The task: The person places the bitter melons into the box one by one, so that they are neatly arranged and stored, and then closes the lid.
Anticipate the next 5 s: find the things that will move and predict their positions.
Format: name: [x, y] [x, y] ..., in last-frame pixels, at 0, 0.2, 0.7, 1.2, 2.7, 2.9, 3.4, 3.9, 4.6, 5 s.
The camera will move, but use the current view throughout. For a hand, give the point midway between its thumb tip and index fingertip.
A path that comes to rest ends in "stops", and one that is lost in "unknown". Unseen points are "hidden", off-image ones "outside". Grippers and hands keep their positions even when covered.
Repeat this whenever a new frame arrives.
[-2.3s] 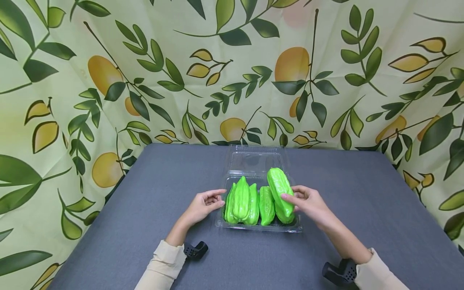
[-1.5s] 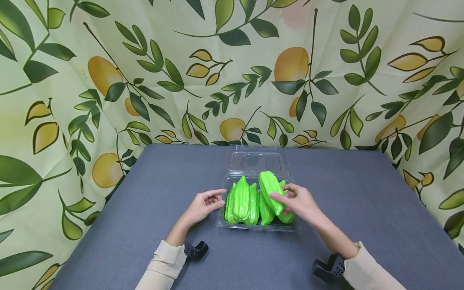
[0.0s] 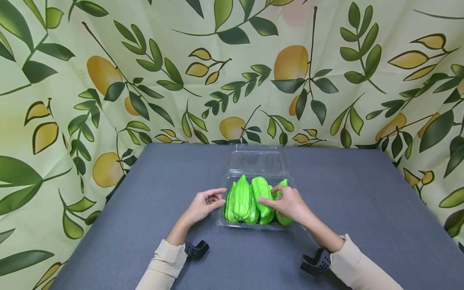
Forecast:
clear plastic box with hinged lid: [259, 193] [259, 193] [259, 193] [259, 193] [260, 192] [260, 192] [260, 191] [260, 188] [260, 184] [261, 182]
left hand: [227, 198] [228, 198] [224, 188] [219, 174] [229, 165] [229, 165] [229, 164] [229, 163] [229, 159] [228, 156]
right hand: [267, 198] [267, 200] [282, 190] [298, 173] [292, 166] [292, 166] [293, 165] [293, 164] stops

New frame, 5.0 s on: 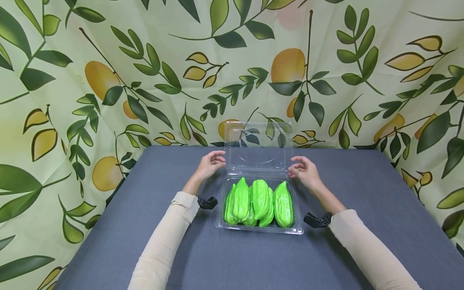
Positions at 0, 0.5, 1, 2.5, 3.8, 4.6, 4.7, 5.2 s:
clear plastic box with hinged lid: [259, 184] [259, 184] [259, 184] [260, 187] [265, 187] [265, 190] stops
left hand: [226, 159] [226, 160] [225, 156] [222, 146] [226, 158] [225, 167] stops
right hand: [294, 165] [295, 157] [296, 152] [302, 147] [310, 159] [313, 167] [314, 167] [320, 168]

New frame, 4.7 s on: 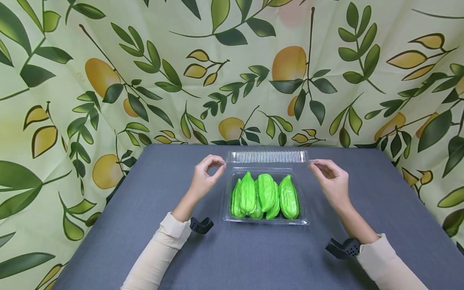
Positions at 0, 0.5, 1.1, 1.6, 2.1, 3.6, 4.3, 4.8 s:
left hand: [226, 166] [226, 169] [226, 174] [227, 181] [228, 187] [230, 198] [229, 199] [231, 207]
right hand: [315, 166] [321, 167] [319, 174] [318, 184] [316, 191] [308, 207] [307, 210] [305, 210]

